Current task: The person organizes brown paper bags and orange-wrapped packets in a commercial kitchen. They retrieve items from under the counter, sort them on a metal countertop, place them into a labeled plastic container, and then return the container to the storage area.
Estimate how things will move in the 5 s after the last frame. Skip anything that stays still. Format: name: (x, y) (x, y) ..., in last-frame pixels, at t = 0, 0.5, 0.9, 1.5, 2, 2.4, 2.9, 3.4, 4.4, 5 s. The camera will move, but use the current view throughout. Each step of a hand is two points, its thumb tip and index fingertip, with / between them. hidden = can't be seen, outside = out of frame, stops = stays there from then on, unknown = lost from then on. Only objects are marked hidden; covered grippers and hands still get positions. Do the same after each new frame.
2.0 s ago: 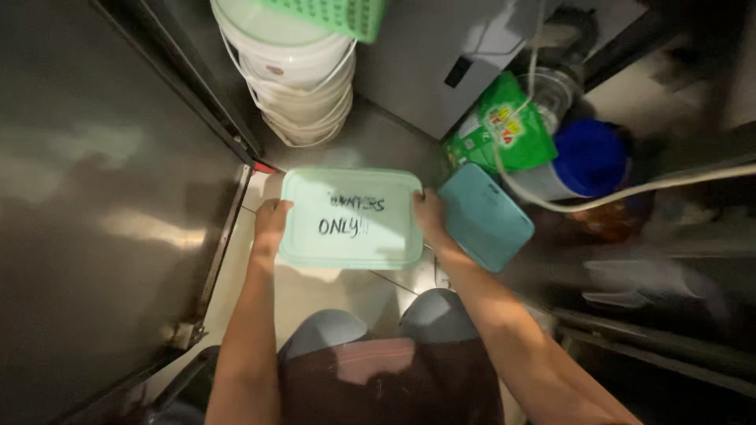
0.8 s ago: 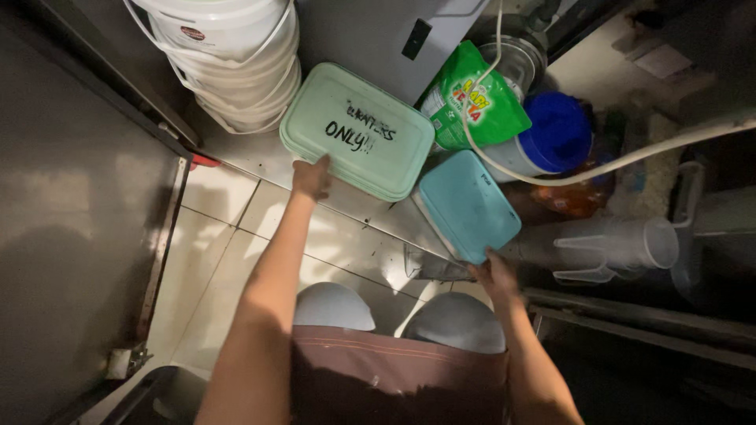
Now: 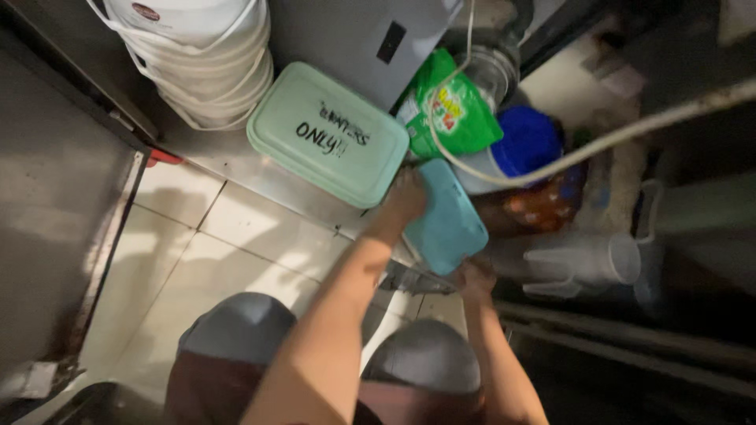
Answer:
small container with teal lid: (444, 220) (443, 244) (455, 256) (353, 123) (306, 103) (306, 103) (306, 103) (306, 103) hidden hidden
green perforated plastic basket: outside outside outside outside outside (331, 114) outside hidden hidden hidden
stainless steel cabinet door: (57, 224) (57, 224) (57, 224) (57, 224) (57, 224) (57, 224) (57, 224) outside hidden hidden
left hand: (421, 184)/(416, 162) (418, 246)/(399, 204) (417, 252)/(396, 208) (321, 63)/(309, 16) (318, 17)/outside (388, 206)/(405, 196) (384, 111)/(383, 83) unknown
right hand: (463, 245)/(470, 245) (472, 269)/(475, 261) (487, 283)/(490, 271) (364, 157)/(389, 137) (422, 189)/(432, 166) (467, 222)/(468, 197) (427, 226)/(427, 204) unknown

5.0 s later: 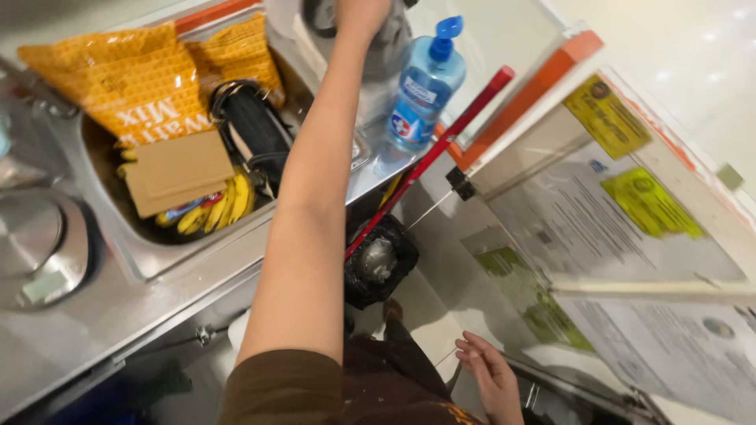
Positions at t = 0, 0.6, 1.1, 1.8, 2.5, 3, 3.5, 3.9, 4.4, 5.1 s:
gray fabric bag with black handles: (354, 35) (281, 64) (304, 91) stops
stack of brown paper bags: (177, 171) (177, 171) (177, 171) (209, 172) hidden hidden hidden hidden hidden hidden
left hand: (344, 98)/(336, 98) (264, 11)/(246, 3) (257, 100)/(245, 89) (186, 185)/(183, 168) (411, 272)/(401, 260) (396, 249)/(394, 262) (388, 251)/(380, 252) (363, 155)/(371, 156) (357, 108)/(358, 101) (357, 42)/(354, 29)
right hand: (475, 353)/(468, 336) (468, 265)/(456, 258) (426, 270)/(415, 264) (349, 237)/(352, 197) (392, 279)/(372, 284) (432, 283)/(404, 294) (466, 299)/(444, 303) (457, 288)/(440, 287) (458, 276)/(443, 273) (469, 280)/(454, 276)

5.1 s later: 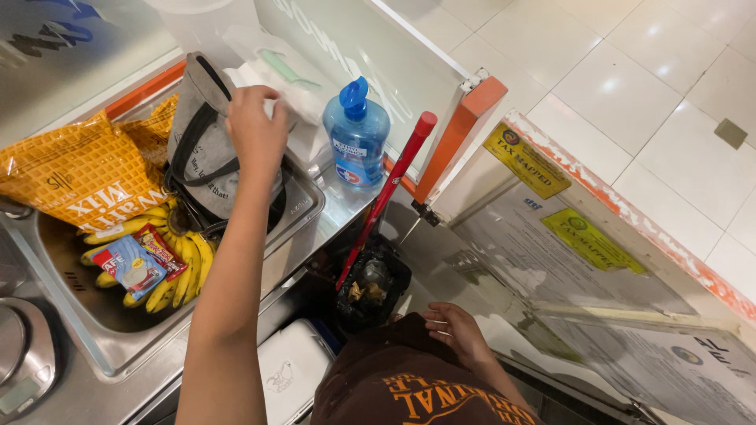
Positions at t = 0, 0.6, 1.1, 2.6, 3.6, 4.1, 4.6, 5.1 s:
white paper napkin: hidden hidden (251, 76) (240, 129) (464, 369) outside outside outside
white paper napkin: hidden hidden hidden (155, 40) (228, 88) (310, 317) outside outside
mint green napkin weight: (283, 68) (283, 68) (289, 66) (264, 105) hidden hidden hidden hidden
left hand: (279, 105)/(273, 92) (260, 104)/(234, 91) (291, 98)/(277, 67) (245, 138)/(236, 125) (254, 121)/(244, 80) unknown
right hand: (444, 309)/(431, 306) (422, 296)/(411, 289) (305, 212)/(304, 164) (290, 167)/(280, 129) (467, 374)/(457, 353) outside outside outside

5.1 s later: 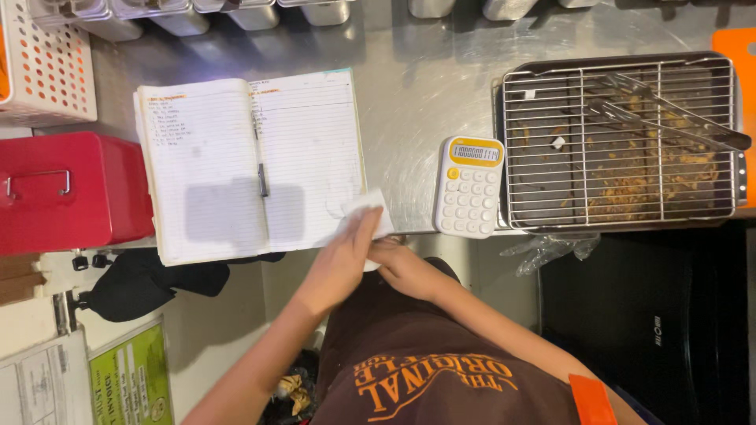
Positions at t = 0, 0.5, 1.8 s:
white paper napkin: (369, 213) hidden (359, 137)
left hand: (361, 239)/(372, 207) (317, 204)/(321, 187) (346, 135)/(353, 121)
right hand: (386, 268)/(356, 251) (408, 273)/(374, 251) (392, 260)/(359, 242)

